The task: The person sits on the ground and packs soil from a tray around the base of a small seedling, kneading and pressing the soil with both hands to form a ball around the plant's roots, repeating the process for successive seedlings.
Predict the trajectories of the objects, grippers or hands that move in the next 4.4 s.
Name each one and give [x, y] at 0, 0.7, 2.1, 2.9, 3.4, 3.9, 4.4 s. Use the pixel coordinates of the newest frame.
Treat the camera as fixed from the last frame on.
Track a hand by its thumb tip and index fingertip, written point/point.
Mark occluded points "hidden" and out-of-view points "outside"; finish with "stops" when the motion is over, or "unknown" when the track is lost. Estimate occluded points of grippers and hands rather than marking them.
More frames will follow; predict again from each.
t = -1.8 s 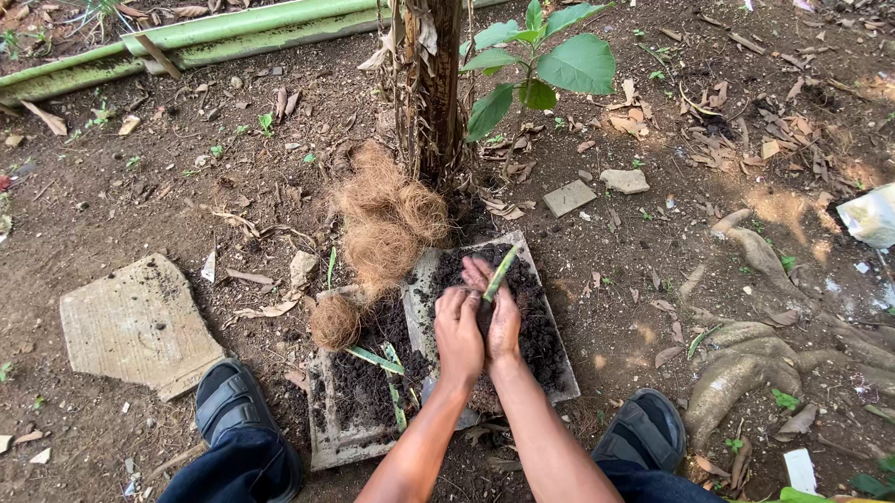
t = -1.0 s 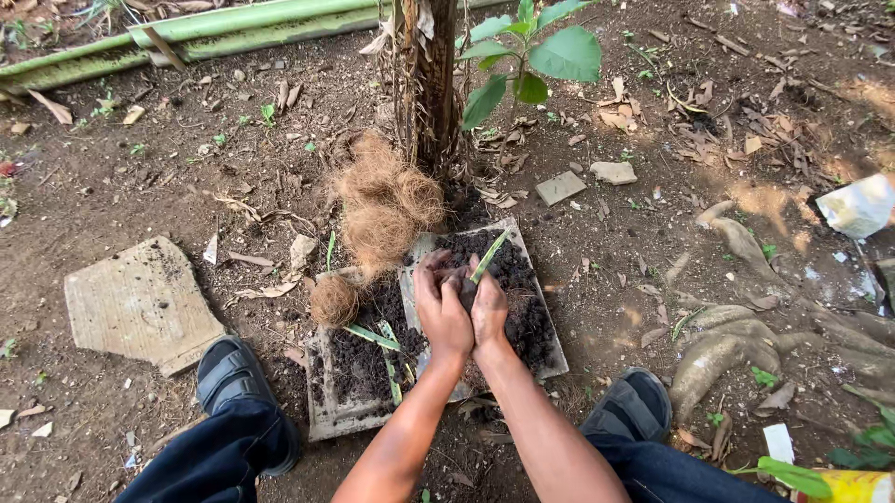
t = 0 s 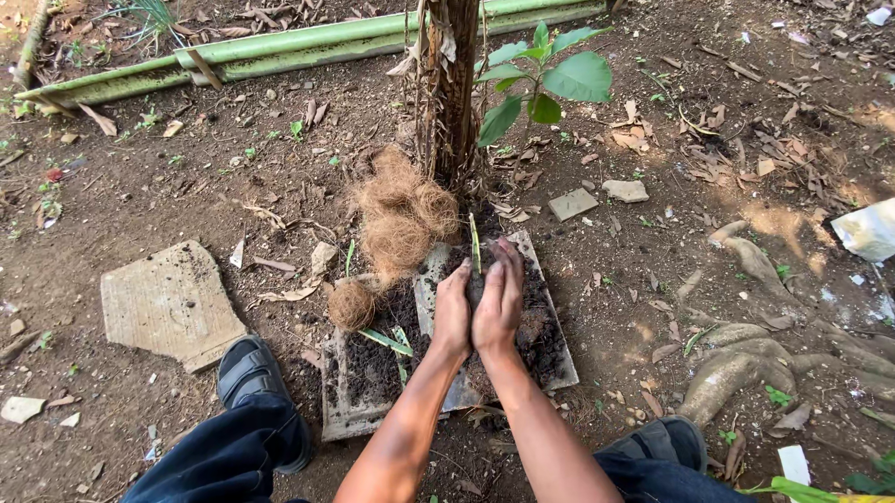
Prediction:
left hand: [464, 263]/[484, 276] [464, 273]/[476, 265] [461, 253]/[471, 255] [467, 287]/[486, 293] [455, 263]/[482, 259] [471, 274]/[484, 267] [471, 293]/[477, 261]
right hand: [500, 268]/[490, 247] [502, 269]/[487, 244] [508, 250]/[484, 232] [463, 284]/[457, 266] [523, 244]/[499, 236] [522, 254]/[461, 258] [491, 262]/[471, 274]

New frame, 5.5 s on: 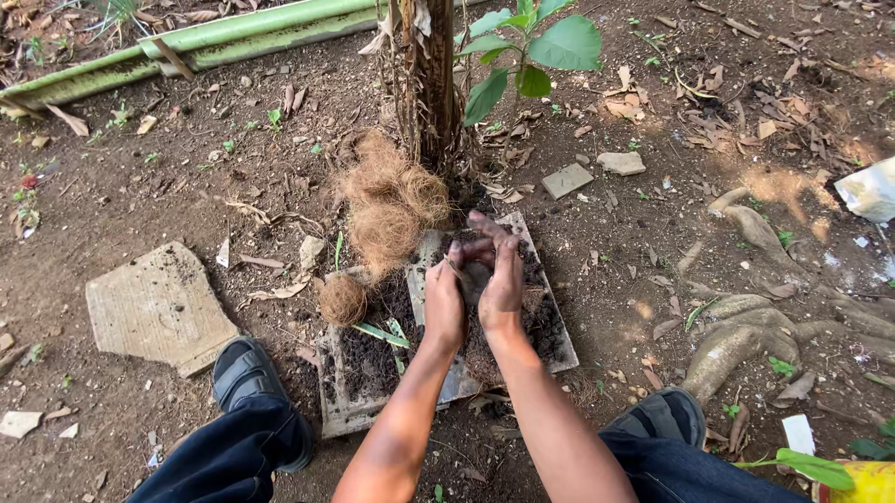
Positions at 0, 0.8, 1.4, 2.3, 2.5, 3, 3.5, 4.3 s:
soil ball with green seedling: [473, 279] [483, 285] [464, 290] [448, 251] [442, 271] [469, 284] [500, 268] [479, 289]
left hand: [454, 248]/[486, 250] [505, 280]/[480, 238] [461, 280]/[465, 245] [453, 250]/[441, 221] [424, 231]/[422, 225] [469, 263]/[483, 244] [472, 254]/[486, 245] [458, 269]/[471, 262]
right hand: [515, 238]/[479, 220] [491, 238]/[456, 240] [466, 257]/[444, 264] [511, 232]/[456, 236] [487, 241]/[463, 230] [476, 276]/[463, 236] [532, 237]/[502, 233] [508, 246]/[456, 252]

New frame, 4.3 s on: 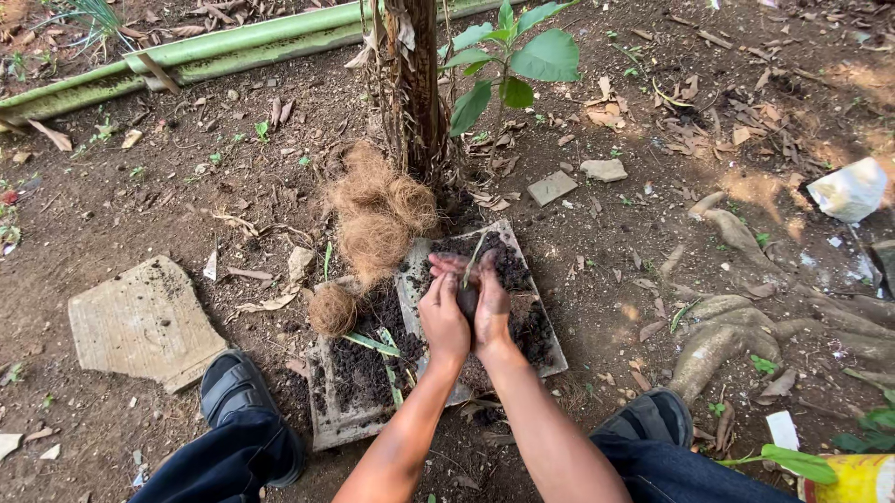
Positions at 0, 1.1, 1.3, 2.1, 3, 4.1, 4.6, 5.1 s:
soil ball with green seedling: [468, 296] [462, 302] [465, 302] [434, 274] [455, 260] [453, 281] [458, 284] [463, 270]
left hand: [447, 276]/[460, 270] [442, 290]/[441, 250] [444, 291]/[441, 251] [413, 240]/[435, 237] [433, 242]/[452, 231] [439, 279]/[439, 254] [444, 282]/[448, 260] [457, 260]/[443, 245]
right hand: [495, 253]/[444, 260] [464, 263]/[444, 282] [469, 265]/[451, 279] [441, 255]/[434, 218] [488, 225]/[476, 205] [462, 262]/[442, 265] [465, 264]/[446, 270] [480, 251]/[453, 243]

